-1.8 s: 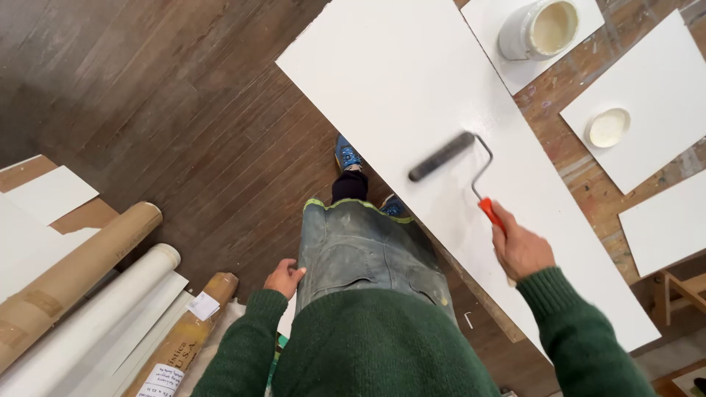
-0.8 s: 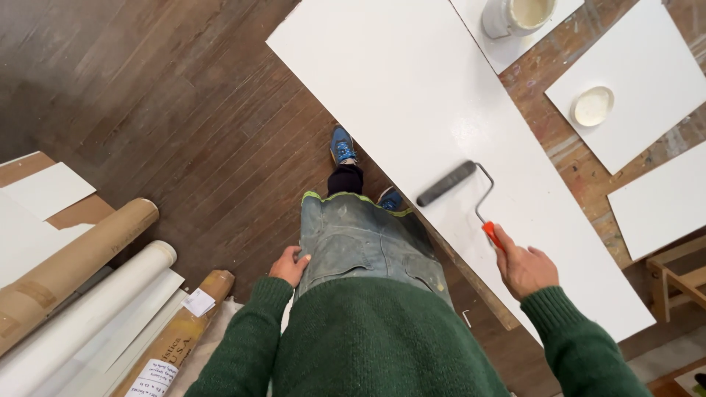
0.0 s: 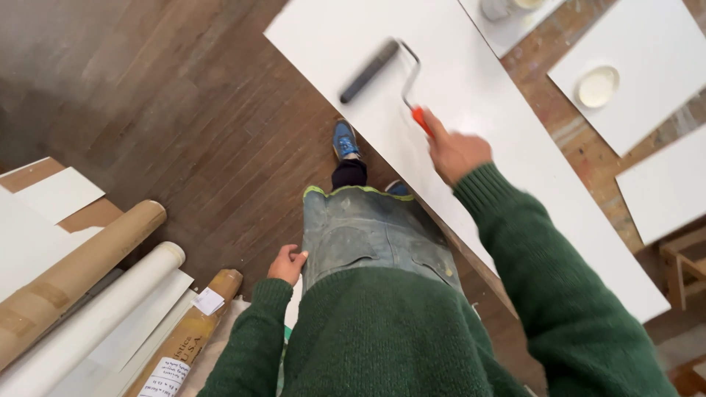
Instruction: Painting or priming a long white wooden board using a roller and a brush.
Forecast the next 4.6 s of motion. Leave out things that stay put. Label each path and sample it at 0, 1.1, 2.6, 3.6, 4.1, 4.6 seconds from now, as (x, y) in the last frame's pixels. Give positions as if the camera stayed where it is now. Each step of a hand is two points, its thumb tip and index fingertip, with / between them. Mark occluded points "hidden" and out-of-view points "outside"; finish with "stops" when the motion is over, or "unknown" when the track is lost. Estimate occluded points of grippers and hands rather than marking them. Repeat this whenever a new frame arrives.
paint roller with orange handle: (371, 72) (432, 162) (419, 126) (365, 73) (370, 74) (390, 85)
white paint jar: (507, 7) (507, 7) (507, 7) (507, 7) outside outside
small wooden-handled paintbrush: hidden (321, 240) (522, 231) hidden hidden hidden
left hand: (306, 252)/(294, 245) (327, 241)/(317, 229) (379, 218)/(368, 206) (342, 170)/(334, 160) (343, 167)/(334, 156) (353, 168)/(342, 154)
right hand: (428, 139)/(428, 109) (481, 227)/(481, 202) (525, 220)/(510, 229) outside outside outside

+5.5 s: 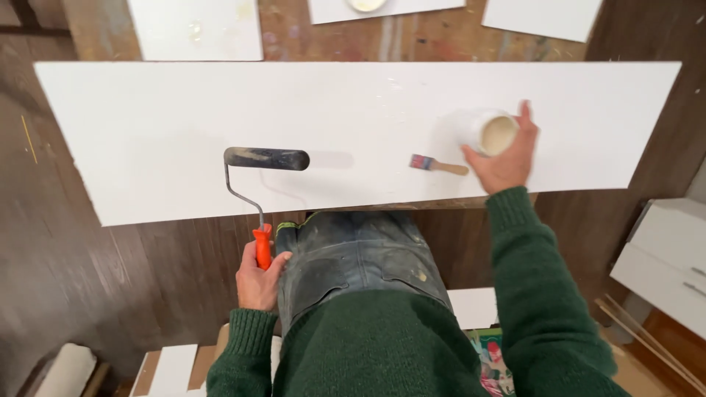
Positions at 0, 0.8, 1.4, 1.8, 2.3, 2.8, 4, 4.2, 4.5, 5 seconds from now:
paint roller with orange handle: (267, 159) (275, 184) (246, 195) (240, 204) (235, 210) (236, 209) (245, 194) (251, 188) (274, 181) (282, 192)
white paint jar: (491, 132) (573, 163) (499, 171) stops
small wooden-handled paintbrush: (438, 165) (438, 165) (438, 165) (438, 165) (438, 165) (438, 165) (378, 180) (417, 186) (554, 210) (525, 199)
long white board: (362, 135) (362, 135) (362, 135) (353, 139) (309, 142) (299, 141) (491, 233) stops
left hand: (288, 253)/(269, 244) (312, 272)/(299, 266) (307, 275)/(296, 272) (308, 278)/(298, 274) (307, 282)/(297, 280) (307, 285)/(298, 282) (304, 279)/(294, 274) (305, 274)/(296, 269) (309, 269)/(300, 263) (308, 278)/(305, 273)
right hand: (461, 149)/(524, 102) (538, 167)/(619, 146) (641, 151)/(655, 152) (634, 153)/(631, 146) (578, 160)/(582, 143) (555, 163)/(562, 147) (396, 186)/(404, 183) (435, 200)/(439, 191) (556, 224)/(559, 218) (533, 203)/(533, 195)

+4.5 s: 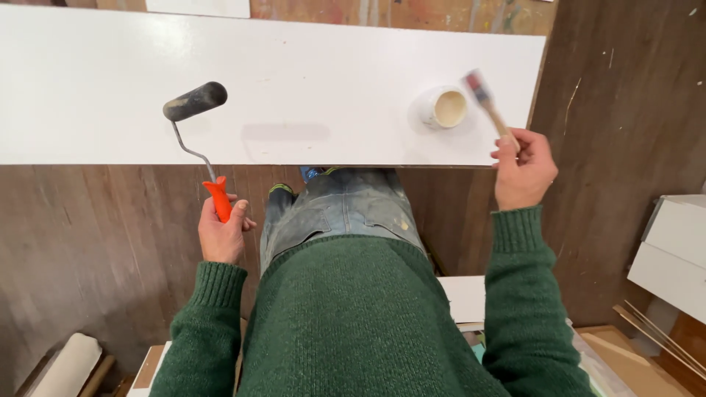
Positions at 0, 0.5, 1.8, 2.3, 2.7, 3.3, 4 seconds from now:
paint roller with orange handle: (195, 101) (205, 113) (239, 93) (239, 87) (239, 85) (234, 81) (198, 72)
small wooden-handled paintbrush: (492, 111) (466, 112) (381, 119) (533, 136) (514, 135) (437, 112) (349, 117)
left hand: (243, 201)/(234, 197) (238, 208)/(239, 207) (250, 205)/(242, 198) (247, 198)/(236, 189) (249, 198)/(237, 189) (246, 195)/(235, 185) (233, 190)/(226, 183)
right hand: (504, 137)/(507, 130) (482, 121)/(483, 112) (411, 121)/(408, 117) (554, 143)/(550, 142) (534, 149)/(531, 144) (447, 121)/(445, 114) (377, 125)/(373, 116)

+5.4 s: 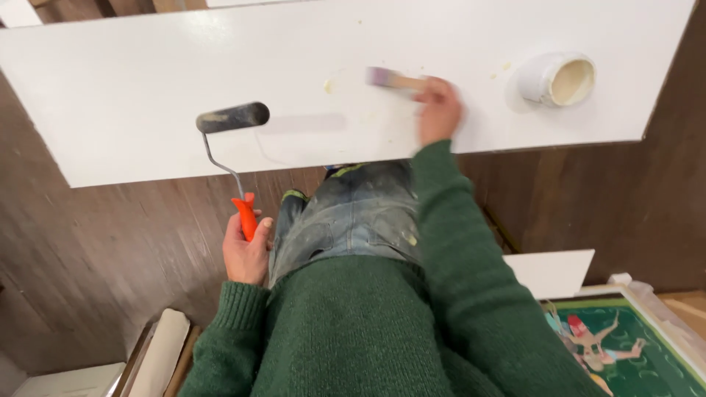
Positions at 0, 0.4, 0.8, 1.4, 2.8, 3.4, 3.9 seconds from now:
paint roller with orange handle: (233, 118) (243, 115) (252, 114) (250, 113) (266, 113) (253, 124) (255, 121)
small wooden-handled paintbrush: (402, 82) (340, 97) (562, 109) (484, 82) (573, 104) (427, 56) (451, 67)
left hand: (268, 222)/(260, 213) (271, 219)/(263, 210) (275, 216)/(267, 208) (276, 217)/(268, 209) (283, 218)/(274, 208) (277, 227)/(268, 218) (280, 226)/(269, 217)
right hand: (430, 89)/(426, 84) (367, 97)/(363, 93) (593, 123)/(588, 116) (525, 97)/(522, 87) (610, 110)/(605, 109) (469, 57)/(467, 50) (481, 75)/(478, 71)

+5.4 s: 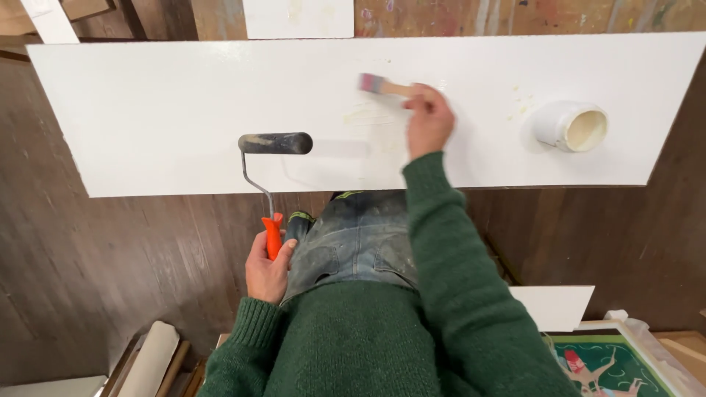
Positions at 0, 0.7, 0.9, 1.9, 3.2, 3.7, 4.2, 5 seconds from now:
paint roller with orange handle: (276, 143) (286, 136) (290, 133) (288, 133) (272, 131) (285, 128) (296, 128) (302, 137)
small wooden-handled paintbrush: (392, 88) (441, 107) (564, 147) (411, 78) (425, 74) (464, 100) (578, 167) (503, 93)
left hand: (293, 241)/(284, 233) (299, 237)/(290, 227) (300, 234)/(291, 224) (298, 236)/(289, 226) (289, 232)/(280, 222) (296, 232)/(287, 222) (303, 233)/(293, 220) (311, 244)/(300, 233)
right hand: (427, 91)/(425, 85) (464, 119)/(465, 109) (597, 163)/(595, 157) (444, 85)/(442, 79) (453, 91)/(453, 79) (491, 112)/(490, 105) (602, 174)/(601, 172) (527, 101)/(526, 98)

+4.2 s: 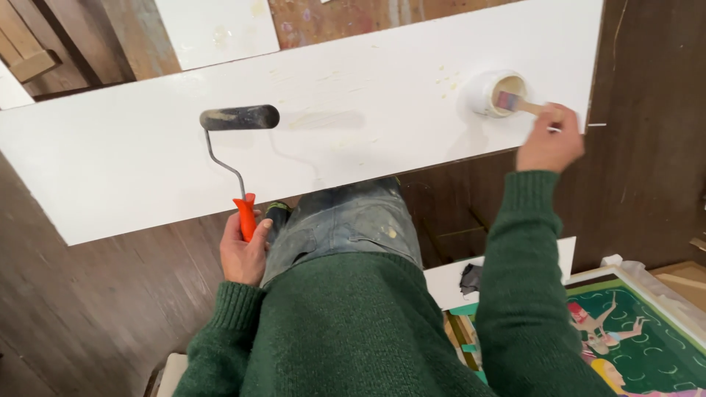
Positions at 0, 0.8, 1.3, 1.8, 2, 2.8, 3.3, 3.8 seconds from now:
paint roller with orange handle: (239, 118) (248, 125) (253, 126) (257, 127) stops
small wooden-handled paintbrush: (526, 107) (441, 49) (436, 46) (449, 29) (538, 62) (417, 89) (395, 93) (457, 50)
left hand: (267, 221)/(256, 211) (276, 230)/(265, 222) stops
right hand: (550, 108)/(549, 107) (465, 52)/(463, 49) (457, 44)/(454, 42) (470, 23)/(463, 25) (568, 57)/(563, 55) (449, 90)/(445, 85) (396, 109)/(393, 96) (456, 53)/(455, 45)

